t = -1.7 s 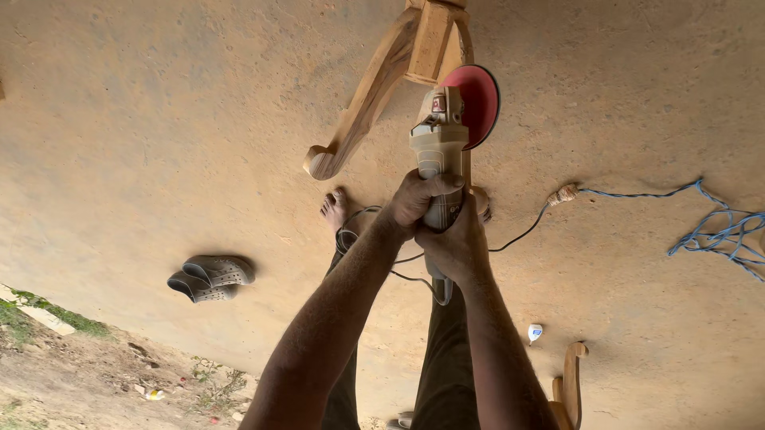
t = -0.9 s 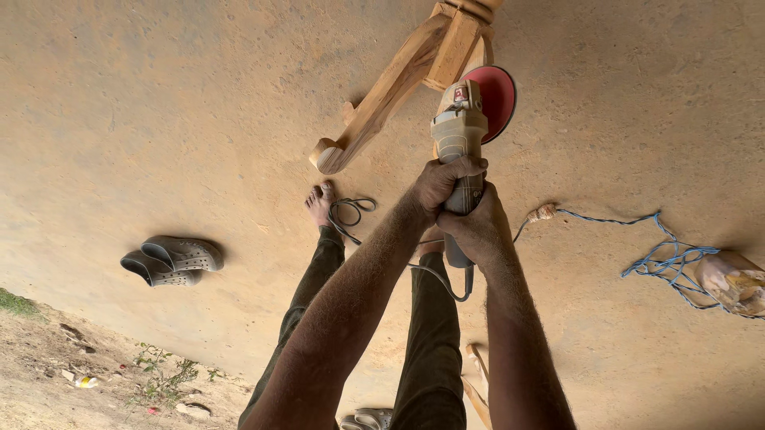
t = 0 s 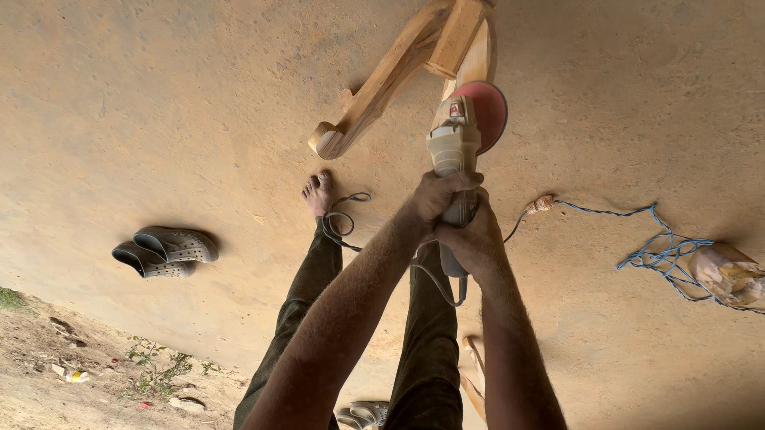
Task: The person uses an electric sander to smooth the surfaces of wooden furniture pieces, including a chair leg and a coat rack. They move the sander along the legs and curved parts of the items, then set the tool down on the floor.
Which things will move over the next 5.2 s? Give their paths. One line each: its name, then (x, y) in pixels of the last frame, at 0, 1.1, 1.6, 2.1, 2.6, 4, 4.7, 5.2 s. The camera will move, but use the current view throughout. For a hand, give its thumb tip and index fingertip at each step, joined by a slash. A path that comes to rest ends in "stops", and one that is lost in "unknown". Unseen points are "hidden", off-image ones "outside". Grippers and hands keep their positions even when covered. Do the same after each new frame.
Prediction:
electric sander with red disc: (458, 155) (431, 239) (431, 246) (431, 258) (438, 244) (438, 268) (424, 274) (430, 251)
left hand: (478, 179)/(475, 181) (450, 266)/(447, 264) (448, 276)/(444, 268) (450, 287)/(442, 278) (458, 276)/(447, 263) (459, 306)/(435, 284) (443, 308)/(430, 292) (447, 284)/(440, 273)
right hand: (433, 232)/(454, 200) (415, 309)/(436, 281) (413, 317)/(433, 285) (415, 324)/(430, 292) (416, 312)/(434, 279) (410, 340)/(424, 303) (396, 341)/(413, 306) (406, 315)/(426, 289)

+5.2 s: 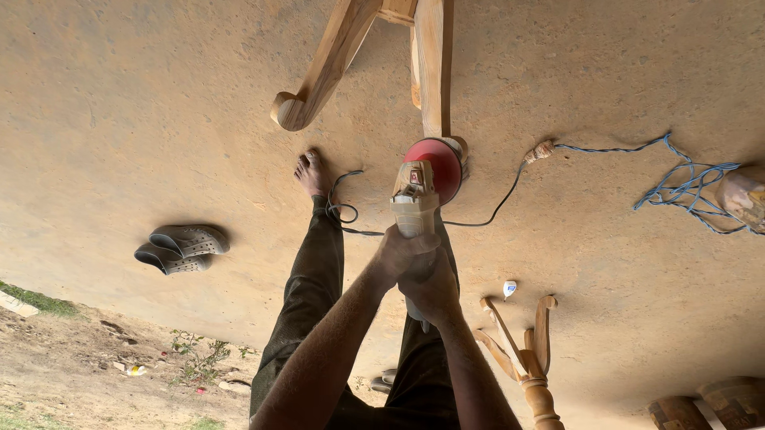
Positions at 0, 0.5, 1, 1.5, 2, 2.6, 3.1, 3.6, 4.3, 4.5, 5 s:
electric sander with red disc: (418, 210) (421, 227) (417, 193) (412, 227) (421, 227) (416, 154) (419, 176) (427, 105) (426, 98) (423, 121) (426, 116)
left hand: (436, 240)/(432, 232) (438, 258)/(435, 253) (436, 221)/(435, 218) (433, 253)/(430, 248) (441, 259)/(435, 248) (437, 180)/(440, 178) (441, 199)/(441, 197) (450, 131)/(451, 137) (449, 123)/(450, 128) (445, 147)/(447, 148) (449, 145)/(449, 144)
right hand: (401, 276)/(419, 249) (403, 295)/(424, 264) (401, 266)/(426, 232) (400, 296)/(423, 262) (406, 292)/(424, 256) (399, 230)/(426, 197) (403, 250)/(427, 217) (409, 190)/(427, 162) (408, 178)/(430, 145) (405, 200)/(421, 168) (409, 198)/(428, 163)

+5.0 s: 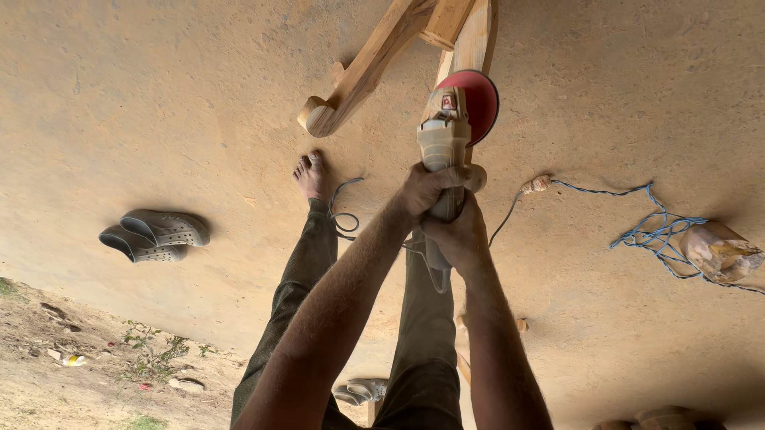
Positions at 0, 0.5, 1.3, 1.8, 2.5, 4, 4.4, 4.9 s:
electric sander with red disc: (447, 143) (414, 207) (385, 360) outside hidden hidden hidden hidden
black power cord: (344, 222) (344, 222) (344, 222) (344, 222) (419, 252) (567, 120) (496, 143) (664, 13)
left hand: (468, 176)/(464, 172) (435, 233)/(428, 227) outside/(414, 401) outside unknown
right hand: (421, 221)/(440, 188) (388, 271)/(407, 237) outside/(396, 368) outside (454, 418)/(451, 393) outside outside/(746, 275) unknown

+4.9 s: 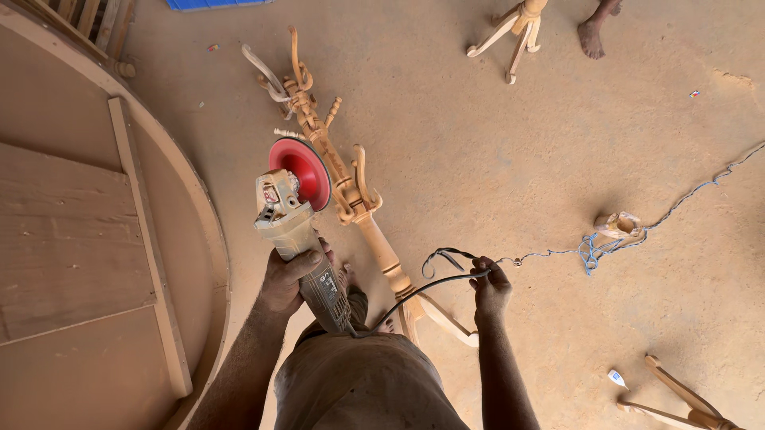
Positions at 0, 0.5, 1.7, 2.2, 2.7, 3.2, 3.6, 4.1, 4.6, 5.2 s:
electric sander with red disc: (299, 236) (308, 178) (387, 189) (402, 214) (391, 204) (389, 201) (396, 213) (389, 200) (400, 218) (393, 216)
black power cord: (448, 265) (470, 236) (427, 195) stops
left hand: (319, 257)/(317, 236) (326, 198)/(331, 185) (410, 189)/(405, 193) (414, 205)/(416, 213) (400, 192)/(407, 200) (398, 190)/(405, 196) (405, 202)/(416, 210) (398, 190)/(407, 197) (403, 209)/(416, 211) (392, 208)/(406, 206)
right hand: (481, 254)/(479, 251) (498, 225)/(498, 222) (441, 210)/(433, 193) (425, 238)/(416, 211) (418, 223)/(410, 195) (414, 221)/(407, 192) (421, 230)/(414, 202) (414, 218)/(407, 191) (429, 236)/(418, 204) (428, 230)/(407, 202)

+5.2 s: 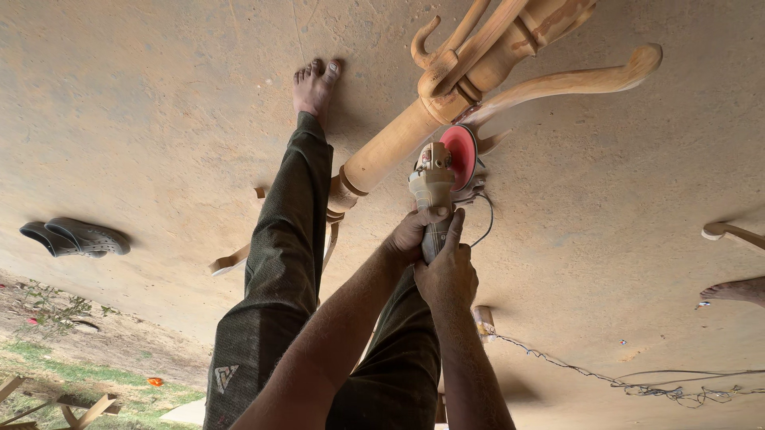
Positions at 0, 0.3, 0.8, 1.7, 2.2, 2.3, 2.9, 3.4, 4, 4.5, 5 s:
electric sander with red disc: (435, 189) (436, 190) (436, 189) (435, 186) (436, 184) (437, 185) (436, 184) (445, 195) (478, 170) (490, 161) (465, 176)
left hand: (446, 206)/(459, 207) (448, 206)/(461, 209) (446, 210)/(458, 206) (444, 207)/(453, 192) (447, 204)/(455, 196) (445, 207)/(452, 197) (445, 204)/(456, 199) (460, 221)/(463, 216) (503, 201)/(494, 201) (522, 189)/(507, 193) (492, 201)/(480, 204)
right hand: (419, 266)/(466, 211) (421, 265)/(467, 212) (418, 264)/(467, 213) (424, 263)/(464, 206) (424, 262)/(465, 205) (423, 263)/(467, 208) (423, 262)/(465, 207) (425, 270)/(476, 218) (458, 256)/(509, 200) (467, 243)/(512, 194) (449, 257)/(493, 204)

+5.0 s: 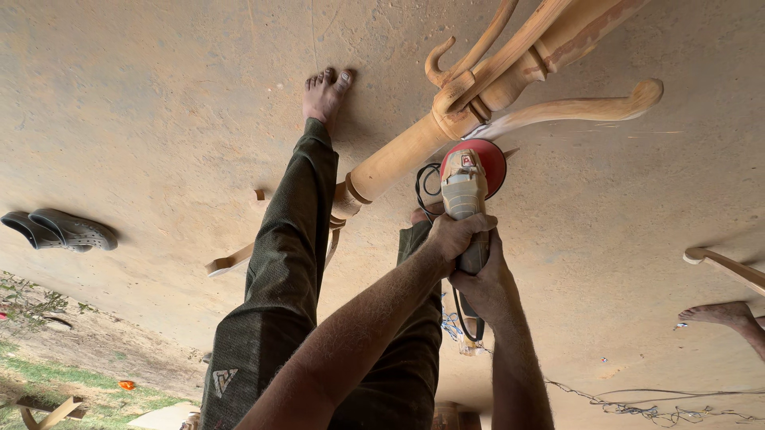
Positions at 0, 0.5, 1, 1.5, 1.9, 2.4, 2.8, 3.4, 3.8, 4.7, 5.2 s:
electric sander with red disc: (466, 197) (490, 184) (461, 196) (484, 179) (465, 186) (482, 175) (466, 183) (464, 188) (450, 203) (448, 171) (433, 185)
left hand: (492, 223)/(479, 225) (518, 215)/(502, 213) (487, 222)/(478, 221) (510, 208)/(495, 205) (491, 214)/(479, 214) (508, 204)/(494, 206) (491, 212)/(478, 211) (487, 221)/(472, 219) (476, 231)/(463, 225) (477, 201)/(479, 194) (458, 213)/(446, 207)
right hand: (447, 276)/(491, 226) (462, 261)/(509, 215) (440, 271)/(487, 222) (455, 257)/(506, 210) (444, 266)/(491, 217) (451, 253)/(506, 204) (441, 261)/(491, 213) (434, 268)/(483, 221) (426, 278)/(465, 232) (427, 256)/(480, 203) (410, 263)/(458, 213)

